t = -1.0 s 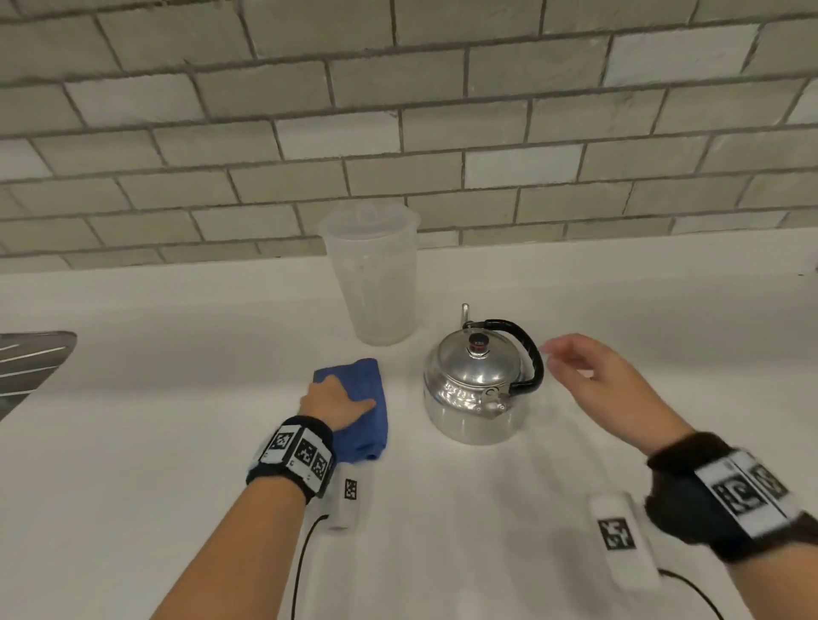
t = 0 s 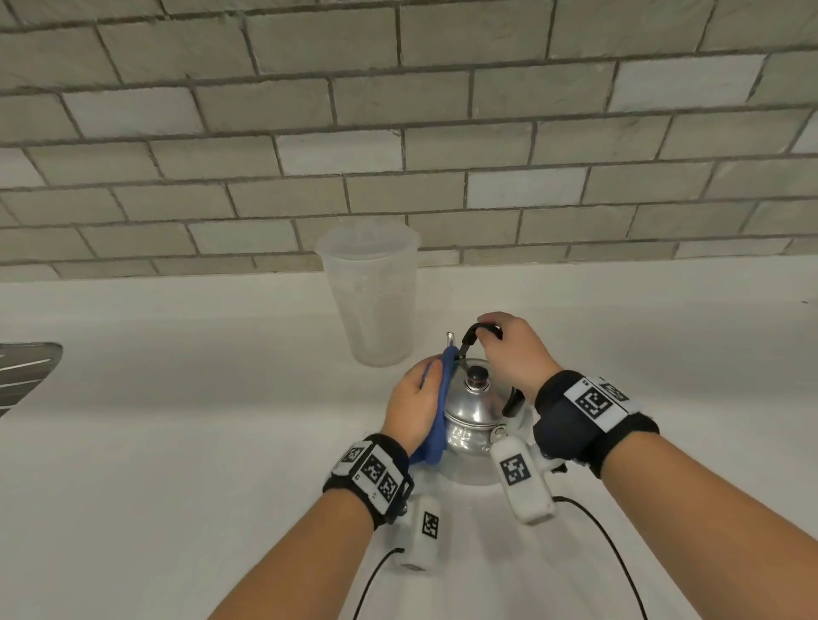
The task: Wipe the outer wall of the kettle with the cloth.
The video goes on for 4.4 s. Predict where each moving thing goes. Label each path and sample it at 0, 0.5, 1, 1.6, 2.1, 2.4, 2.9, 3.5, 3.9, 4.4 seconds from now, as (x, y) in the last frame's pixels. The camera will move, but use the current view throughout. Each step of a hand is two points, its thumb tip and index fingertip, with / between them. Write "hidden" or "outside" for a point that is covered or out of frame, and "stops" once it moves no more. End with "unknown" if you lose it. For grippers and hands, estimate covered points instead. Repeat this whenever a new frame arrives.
blue cloth: (440, 409) (444, 419) (441, 418) (435, 429) (409, 434) (421, 432) (421, 423) (424, 422) (408, 421) (361, 404)
steel kettle with black handle: (478, 412) (477, 414) (477, 414) (479, 418) (440, 420) (450, 421) (451, 426) (454, 416) (455, 419) (449, 425)
left hand: (435, 360)/(446, 357) (445, 385)/(438, 358) (434, 378)/(429, 356) (412, 377)/(428, 373) (380, 385)/(398, 382) (401, 391)/(404, 373) (406, 385)/(409, 377) (421, 388)/(433, 376) (409, 387)/(419, 368) (327, 383)/(333, 369)
right hand: (482, 327)/(477, 318) (480, 328)/(483, 316) (476, 323)/(485, 357) (439, 377)/(468, 354) (407, 331)/(436, 333) (446, 326)/(444, 322) (427, 347)/(421, 350) (445, 326)/(437, 343) (443, 339)/(452, 363) (440, 351)/(457, 374)

